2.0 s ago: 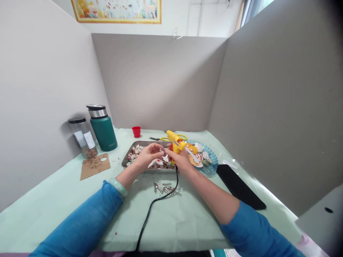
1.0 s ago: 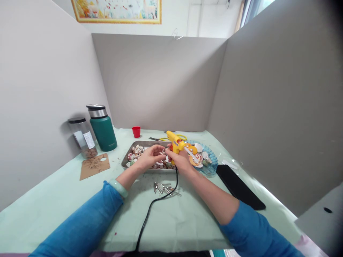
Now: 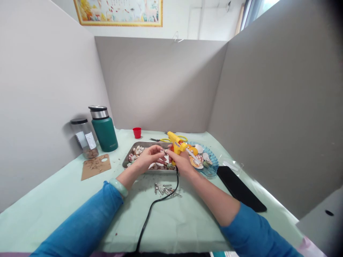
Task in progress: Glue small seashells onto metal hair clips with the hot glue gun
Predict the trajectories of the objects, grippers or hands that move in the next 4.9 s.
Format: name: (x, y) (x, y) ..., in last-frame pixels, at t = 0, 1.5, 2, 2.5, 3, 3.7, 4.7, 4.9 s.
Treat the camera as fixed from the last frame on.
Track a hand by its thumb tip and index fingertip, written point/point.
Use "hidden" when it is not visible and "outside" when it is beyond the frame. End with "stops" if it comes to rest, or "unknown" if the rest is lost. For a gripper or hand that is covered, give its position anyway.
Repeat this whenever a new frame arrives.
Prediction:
small white seashell: hidden hidden hidden hidden hidden hidden (162, 168) (164, 181)

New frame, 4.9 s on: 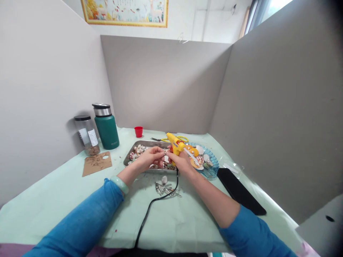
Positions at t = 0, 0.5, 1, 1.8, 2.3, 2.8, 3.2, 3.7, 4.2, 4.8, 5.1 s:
small white seashell: (165, 180) (165, 180) (165, 180) (166, 180) (167, 164) (164, 149) (158, 147) (165, 152) stops
left hand: (166, 153)/(163, 155) (167, 155)/(164, 154) (166, 153)/(165, 153) (166, 183)/(162, 185) (161, 169)/(164, 171) (167, 152)/(167, 154) (160, 148)/(159, 147) (169, 153)/(165, 155) (168, 154)/(164, 155) stops

